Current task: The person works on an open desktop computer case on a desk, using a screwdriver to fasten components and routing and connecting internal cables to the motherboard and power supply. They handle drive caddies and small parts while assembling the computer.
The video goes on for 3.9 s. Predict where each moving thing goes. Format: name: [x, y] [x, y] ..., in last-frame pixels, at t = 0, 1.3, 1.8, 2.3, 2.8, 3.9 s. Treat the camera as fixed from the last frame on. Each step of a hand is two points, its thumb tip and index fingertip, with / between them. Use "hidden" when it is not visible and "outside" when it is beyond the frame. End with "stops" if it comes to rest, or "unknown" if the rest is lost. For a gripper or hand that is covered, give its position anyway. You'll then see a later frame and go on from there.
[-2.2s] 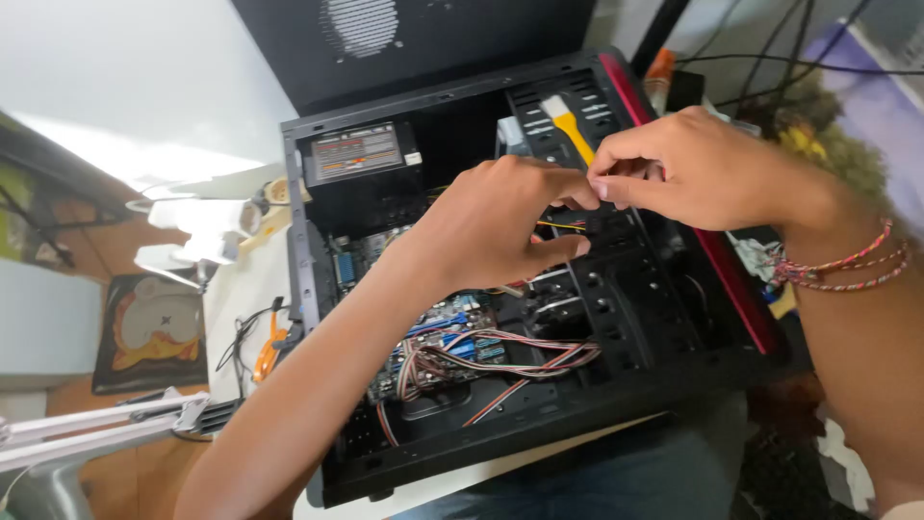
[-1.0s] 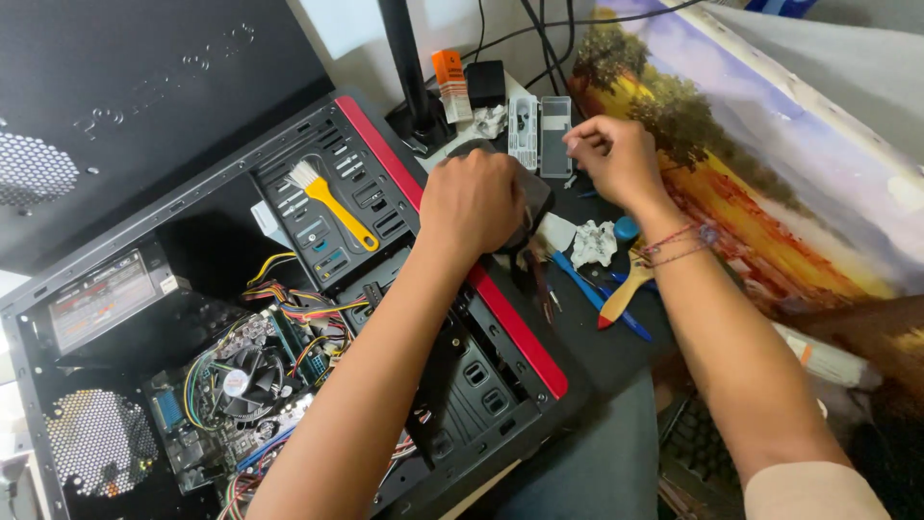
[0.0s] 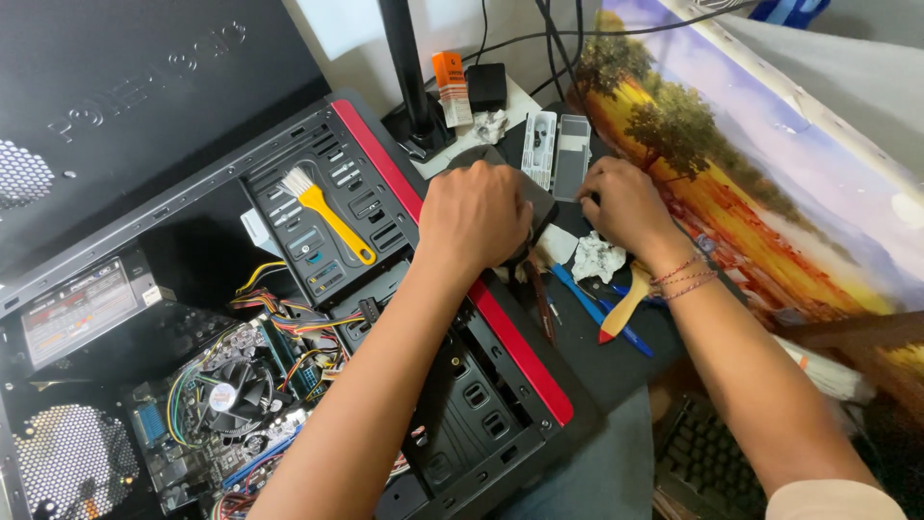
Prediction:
small clear plastic screw box: [556, 152] [533, 152] [549, 160] [549, 160] [547, 165] [536, 164]
right hand: [586, 205]/[581, 200] [540, 139]/[539, 143] [552, 131]/[558, 131] [552, 148]/[555, 132] [539, 146]/[529, 133] [537, 134]/[534, 126]

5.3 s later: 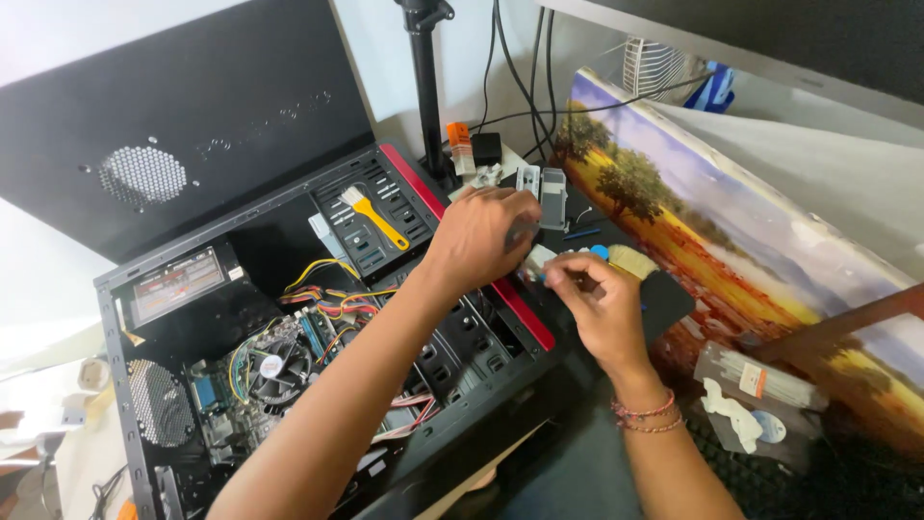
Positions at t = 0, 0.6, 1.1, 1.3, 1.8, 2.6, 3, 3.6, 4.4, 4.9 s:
blue-handled screwdriver: hidden hidden hidden hidden hidden [560, 267] [531, 231] [197, 274] [173, 304] [190, 301]
left hand: [528, 239]/[527, 222] [470, 304]/[471, 291] [392, 264]/[392, 270] [480, 278]/[472, 273] [564, 239]/[555, 235] [549, 237]/[537, 233] [468, 245]/[458, 234] [196, 310]/[182, 297] [199, 318]/[184, 307] [218, 331]/[190, 322]
right hand: [551, 275]/[549, 273] [490, 289]/[478, 291] [537, 252]/[535, 238] [559, 272]/[558, 261] [554, 285]/[553, 275] [560, 273]/[565, 261] [529, 234]/[536, 218] [203, 263]/[202, 243] [221, 294]/[221, 311] [236, 315]/[236, 313]

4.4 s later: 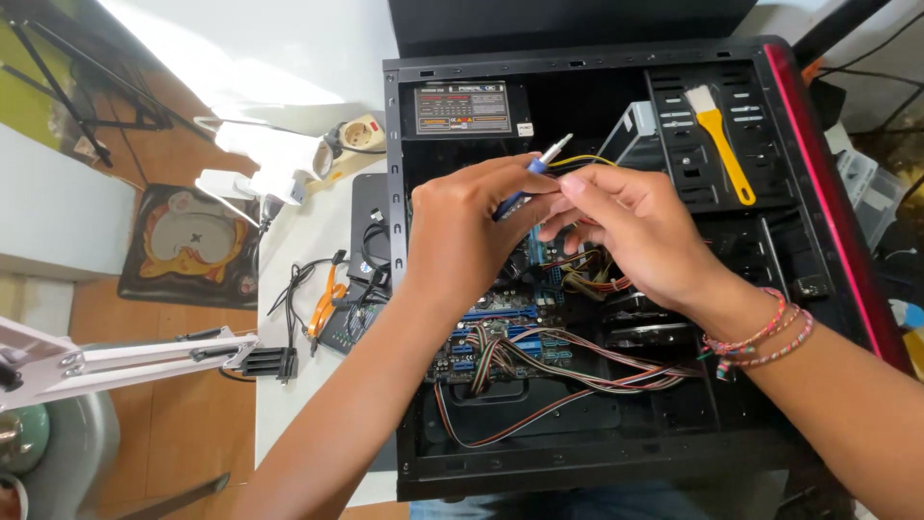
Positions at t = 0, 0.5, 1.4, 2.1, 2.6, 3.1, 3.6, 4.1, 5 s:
blue-handled screwdriver: [534, 169] [556, 177] [513, 215] [347, 213] [345, 200] [361, 194] [364, 193] [365, 191] [374, 190]
black power supply with label: [469, 118] [469, 118] [469, 118] [469, 118] [472, 130] [472, 136] stops
left hand: [550, 203]/[545, 180] [555, 228]/[546, 203] [581, 215]/[578, 177] [395, 160]/[388, 149] [372, 165]/[367, 158] [385, 168]/[381, 161] [385, 172]/[384, 163] [388, 172]/[386, 163] [385, 173]/[379, 167]
right hand: [576, 184]/[543, 198] [568, 216]/[554, 207] [591, 188]/[567, 204] [580, 199]/[569, 190] [503, 130]/[508, 140] [504, 134]/[498, 137] [502, 142]/[495, 144] [496, 142]/[490, 146] [474, 142]/[477, 136]

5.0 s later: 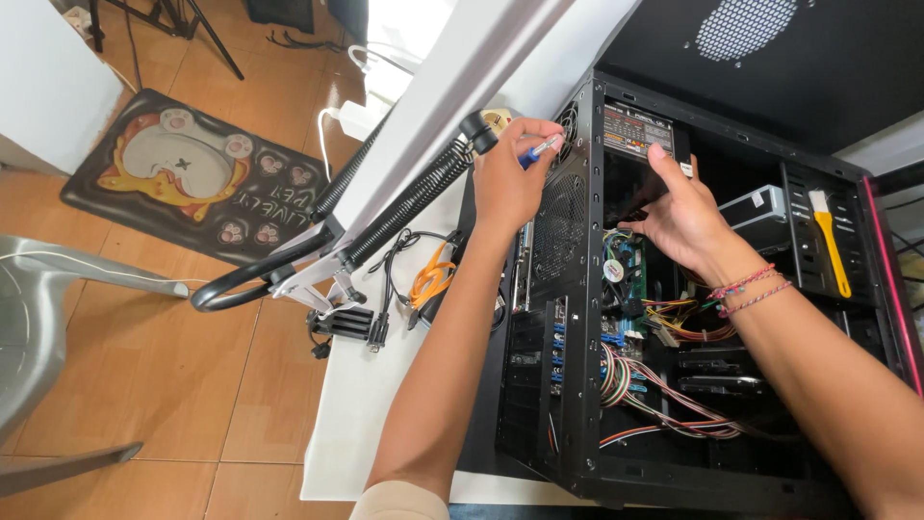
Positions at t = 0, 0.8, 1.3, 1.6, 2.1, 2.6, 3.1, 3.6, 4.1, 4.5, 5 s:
blue-handled screwdriver: [536, 152] [546, 158] [550, 160] [550, 159] [557, 156] [578, 139] [704, 306] [684, 331] [669, 335] [682, 370] [690, 398]
left hand: [559, 141]/[552, 133] [569, 146]/[562, 142] [574, 145]/[566, 141] [570, 144]/[563, 139] [579, 144]/[572, 142] [612, 121]/[607, 115] [703, 313]/[734, 293] [719, 342]/[696, 335] [699, 343]/[687, 329] [716, 375]/[701, 355] [728, 400]/[715, 382]
right hand: [657, 150]/[633, 146] [655, 148]/[650, 146] [659, 148]/[646, 143] [659, 154]/[641, 151] [663, 157]/[652, 153] [686, 177]/[714, 154] [859, 308]/[878, 273] [893, 361]/outside [888, 363]/outside [889, 353]/outside [886, 341]/outside

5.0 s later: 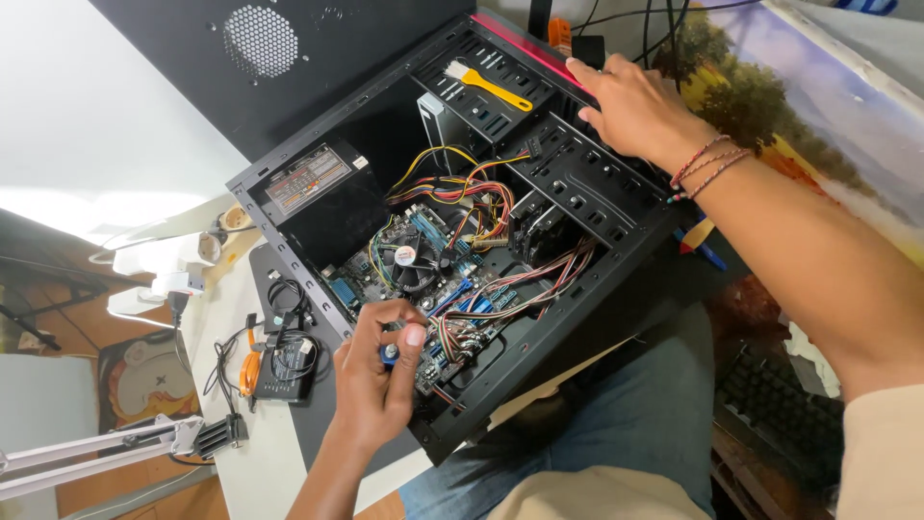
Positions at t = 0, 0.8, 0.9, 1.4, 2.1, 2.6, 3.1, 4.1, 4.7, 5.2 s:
blue-handled screwdriver: [388, 352] [354, 346] [312, 343] [188, 302] [220, 298] [241, 285] stops
black power supply with label: [313, 189] [313, 189] [313, 189] [302, 192] [289, 195] [286, 197] stops
left hand: [416, 327]/[411, 316] [380, 322]/[381, 310] [337, 316]/[343, 309] [195, 271]/[199, 272] [231, 268]/[227, 262] [244, 268]/[244, 264] [247, 266]/[251, 261] [242, 267]/[256, 259] stops
right hand: [585, 115]/[572, 60] [478, 118]/[465, 68] [419, 139]/[405, 97] [318, 158]/[346, 167] [293, 173]/[304, 190] [291, 175]/[304, 190] [285, 175]/[297, 188] stops

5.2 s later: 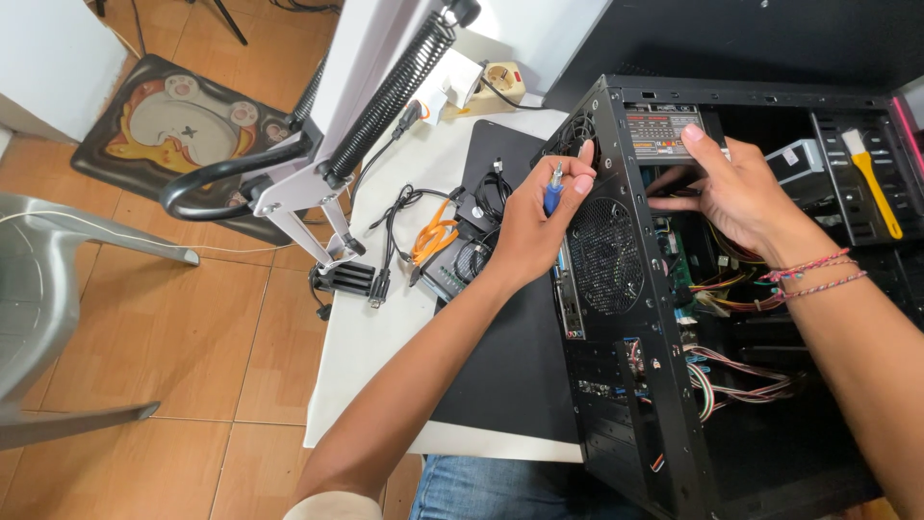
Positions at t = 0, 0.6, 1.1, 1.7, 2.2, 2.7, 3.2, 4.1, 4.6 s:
left hand: [588, 182]/[586, 178] [590, 180]/[589, 178] [591, 179]/[590, 175] [593, 177]/[591, 175] [587, 171]/[584, 166] [597, 166]/[593, 156] [598, 168]/[592, 156] [595, 173]/[586, 152] [595, 176]/[590, 154]

